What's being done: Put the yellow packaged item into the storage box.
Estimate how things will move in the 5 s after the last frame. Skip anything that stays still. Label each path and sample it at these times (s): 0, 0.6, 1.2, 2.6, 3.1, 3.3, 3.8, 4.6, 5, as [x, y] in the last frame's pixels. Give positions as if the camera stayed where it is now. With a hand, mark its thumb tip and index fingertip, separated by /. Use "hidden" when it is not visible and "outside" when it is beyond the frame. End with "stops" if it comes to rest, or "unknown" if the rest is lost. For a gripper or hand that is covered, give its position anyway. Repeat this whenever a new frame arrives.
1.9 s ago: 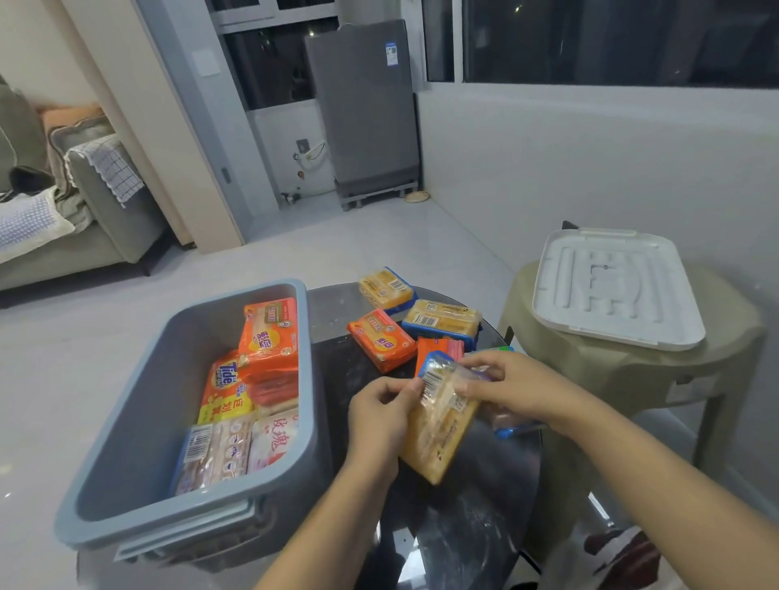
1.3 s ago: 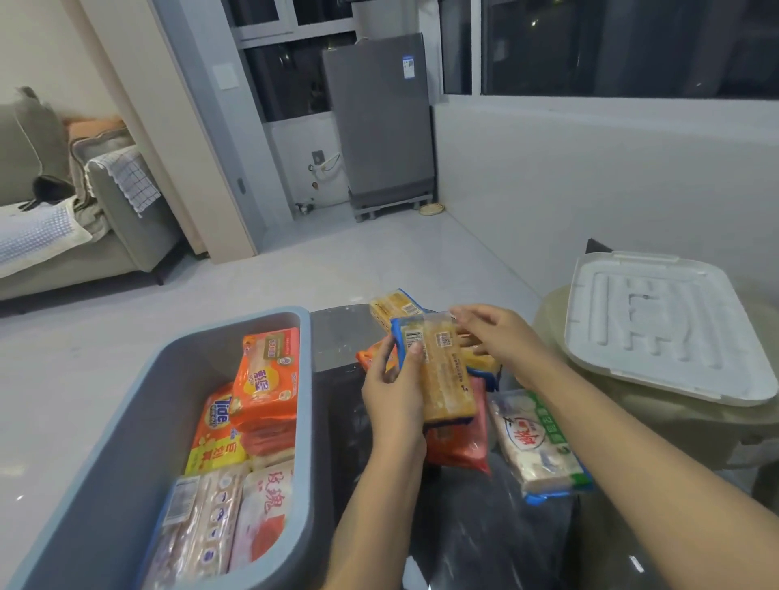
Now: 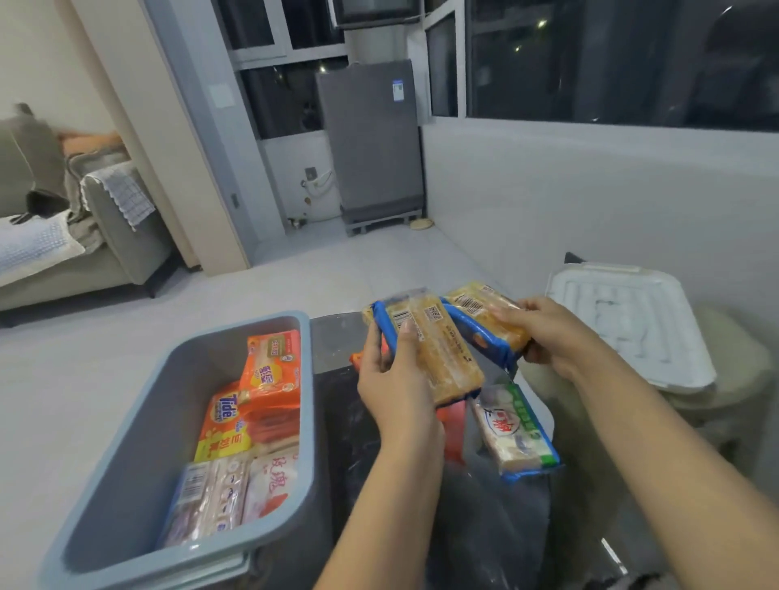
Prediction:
yellow soap pack with blue edge: [431, 348] [256, 380] [232, 468] [245, 496] hidden hidden hidden hidden hidden
yellow soap pack with blue edge: [484, 321] [376, 323] [265, 386] [246, 411] [238, 461] [247, 461] [256, 460] [268, 457] [269, 456]
left hand: [412, 324]/[386, 313] [242, 334]/[261, 324] [233, 418]/[254, 415] [230, 374]/[250, 356] [242, 415]/[259, 411] [253, 420]/[255, 409] [254, 421]/[243, 402] [257, 414]/[253, 429] [250, 396]/[241, 411]
right hand: [485, 305]/[501, 310] [401, 295]/[393, 305] [295, 348]/[299, 353] [268, 372]/[281, 356] [251, 439]/[283, 418] [263, 439]/[286, 397] [265, 425]/[265, 385] [263, 425]/[261, 390] [264, 420]/[259, 381]

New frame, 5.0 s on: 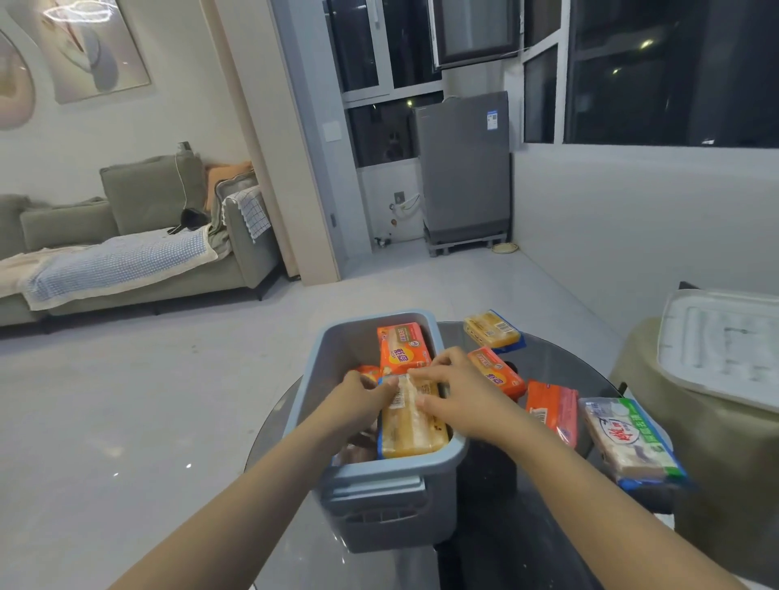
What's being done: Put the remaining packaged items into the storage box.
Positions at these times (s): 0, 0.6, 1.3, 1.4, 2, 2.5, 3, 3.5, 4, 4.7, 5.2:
orange soap pack: [495, 372] [495, 372] [495, 372] [495, 372] [495, 372] [496, 366] [525, 361] [482, 307] [351, 360] [365, 377] [360, 385]
red-orange soap pack with barcode: [551, 412] [551, 412] [559, 415] [558, 414] [556, 376] [585, 367] [615, 355] [571, 319] [413, 337] [405, 343] [407, 343]
left hand: [396, 369]/[380, 384] [495, 343]/[492, 330] [531, 398]/[540, 406] [533, 402]/[554, 417] [523, 361]/[529, 365] [513, 361]/[477, 370] [533, 356]/[500, 348] [488, 300]/[446, 290] [360, 353]/[340, 344] [365, 361]/[360, 357] [357, 372]/[361, 378]
right hand: [410, 388]/[402, 359] [527, 369]/[511, 357] [575, 419]/[571, 427] [561, 417]/[564, 429] [547, 371]/[568, 360] [580, 357]/[603, 341] [611, 343]/[629, 325] [573, 303]/[573, 292] [410, 322]/[422, 308] [401, 329]/[413, 312] [403, 326]/[419, 313]

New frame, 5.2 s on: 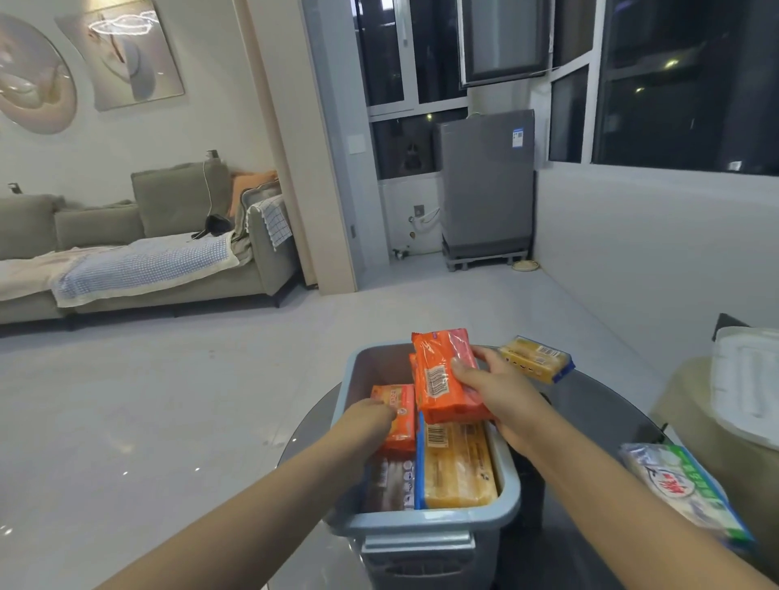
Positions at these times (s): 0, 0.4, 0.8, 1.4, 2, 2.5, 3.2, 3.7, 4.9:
small yellow soap pack with blue edge: [536, 359] [536, 359] [536, 359] [536, 359] [536, 359] [536, 359] [536, 359] [536, 359] [557, 356]
orange soap pack: [394, 416] [395, 411] [388, 434] hidden hidden hidden hidden hidden hidden
red-orange soap pack with barcode: [448, 376] [447, 380] [412, 377] [389, 397] [389, 402] [390, 397] [382, 393] stops
white and green soap pack: [684, 491] [684, 491] [684, 491] [684, 491] [684, 491] [684, 491] [684, 491] [681, 492] [653, 456]
left hand: [392, 402]/[396, 408] [407, 382]/[421, 395] [384, 377]/[400, 384] [364, 401]/[340, 359] [362, 397]/[366, 373] [355, 384]/[363, 388] [537, 381]/[539, 358] [588, 406]/[584, 400] [566, 354]/[538, 352]
right hand: [445, 359]/[459, 343] [441, 365]/[455, 346] [404, 370]/[413, 360] [382, 386]/[402, 367] [378, 419]/[390, 394] [383, 401]/[392, 377] [583, 408]/[577, 394] [642, 444]/[673, 439] [629, 433]/[656, 419]

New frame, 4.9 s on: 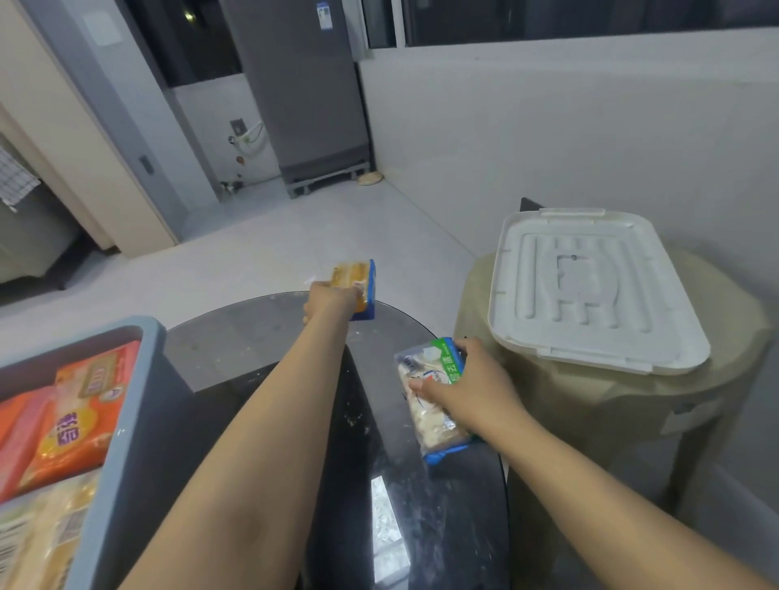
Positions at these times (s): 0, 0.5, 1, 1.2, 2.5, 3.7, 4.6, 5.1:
yellow soap pack with blue edge: [43, 535] [43, 535] [43, 535] [43, 535] [43, 535] [43, 535] [128, 511] [240, 427]
small yellow soap pack with blue edge: [353, 288] [377, 344] [194, 364] outside outside hidden hidden hidden
red-orange soap pack with barcode: [18, 438] [18, 438] [18, 438] [18, 438] [18, 438] [18, 438] outside [87, 448]
white and green soap pack: [436, 398] [451, 376] [372, 413] [293, 445] [73, 534] outside outside [198, 502]
blue-grey storage box: [79, 468] [79, 468] [79, 468] [79, 468] [79, 468] [79, 468] [182, 505] [222, 463]
left hand: [360, 285]/[334, 289] [388, 348]/[353, 335] [188, 352]/[113, 317] outside outside outside outside [6, 513]/[50, 500]
right hand: [408, 379]/[441, 347] [433, 347]/[464, 327] [337, 378]/[392, 332] [230, 425]/[300, 351] outside/[92, 420] outside [140, 490]/[170, 417] [202, 547]/[352, 423]

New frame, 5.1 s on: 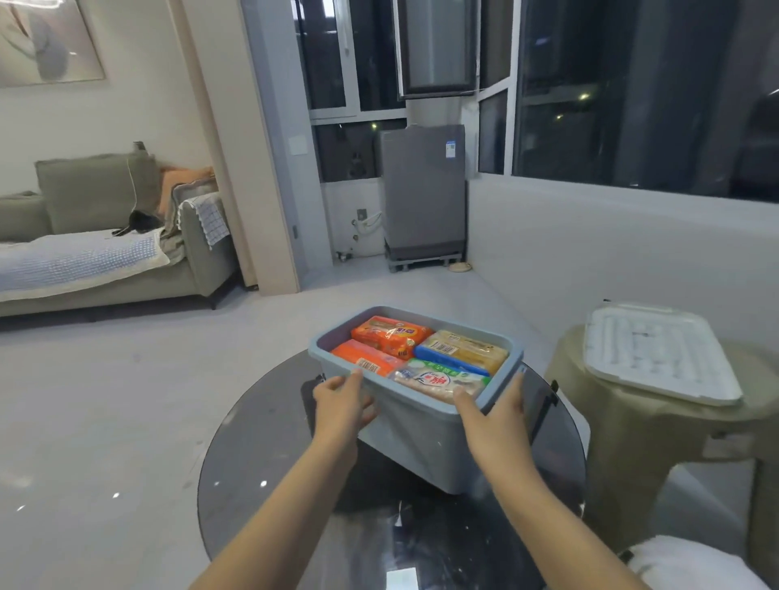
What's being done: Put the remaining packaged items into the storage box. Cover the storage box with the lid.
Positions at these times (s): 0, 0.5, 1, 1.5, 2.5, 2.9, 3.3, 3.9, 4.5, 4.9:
yellow soap pack with blue edge: [461, 353] [451, 336] [424, 324] [440, 320] [440, 320] [440, 320] [440, 320] [440, 320] hidden hidden
white and green soap pack: [441, 380] [445, 363] [437, 345] [438, 345] [438, 345] [438, 345] [438, 345] [438, 345] [438, 345] hidden
blue-grey storage box: [416, 392] [406, 379] [391, 370] [396, 379] stops
white box lid: [657, 352] [657, 352] [657, 352] [657, 352] [665, 339] [667, 332] [604, 280] [468, 263] [421, 267] [392, 302]
left hand: [357, 367]/[353, 377] [339, 353]/[339, 359] [345, 365]/[334, 362] [365, 369]/[366, 375] [585, 361]/[592, 371] [597, 345]/[598, 362] [559, 283]/[565, 300] [439, 260]/[434, 274] [376, 273]/[355, 263] [326, 299]/[300, 274]
right hand: [455, 387]/[517, 359] [484, 357]/[501, 330] [472, 343]/[472, 318] [484, 333]/[485, 323] [625, 377]/[623, 376] [628, 366]/[621, 367] [599, 331]/[596, 319] [483, 288]/[479, 288] [496, 257]/[485, 256] [477, 279]/[465, 292]

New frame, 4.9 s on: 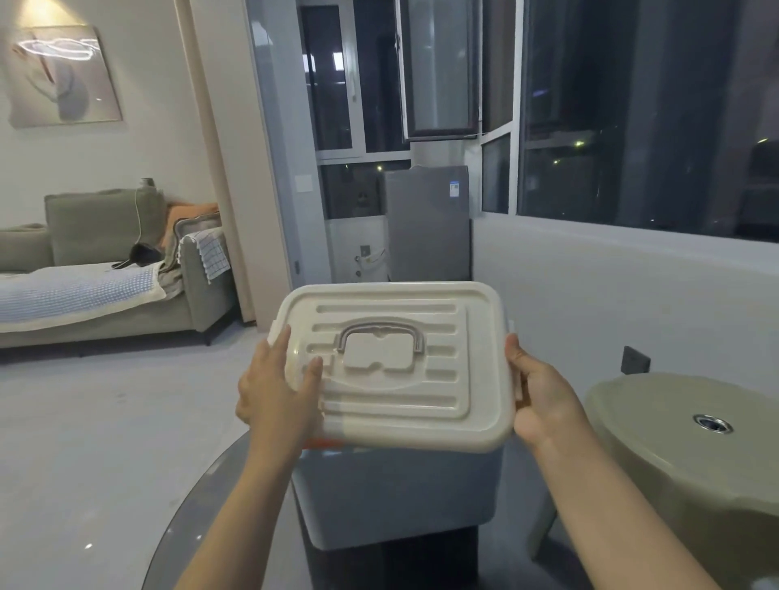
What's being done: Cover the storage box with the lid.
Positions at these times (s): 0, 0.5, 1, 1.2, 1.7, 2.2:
white box lid: [392, 365] [391, 380] [392, 400] stops
left hand: [312, 356]/[284, 324] [285, 390]/[289, 382] [286, 413]/[277, 421] [288, 418]/[279, 415] [294, 414]/[292, 408] [294, 414]/[294, 418]
right hand: [495, 334]/[480, 348] [487, 347]/[488, 343] [483, 382]/[474, 372] [484, 385]/[474, 365] [479, 384]/[485, 392] [480, 383]/[483, 384]

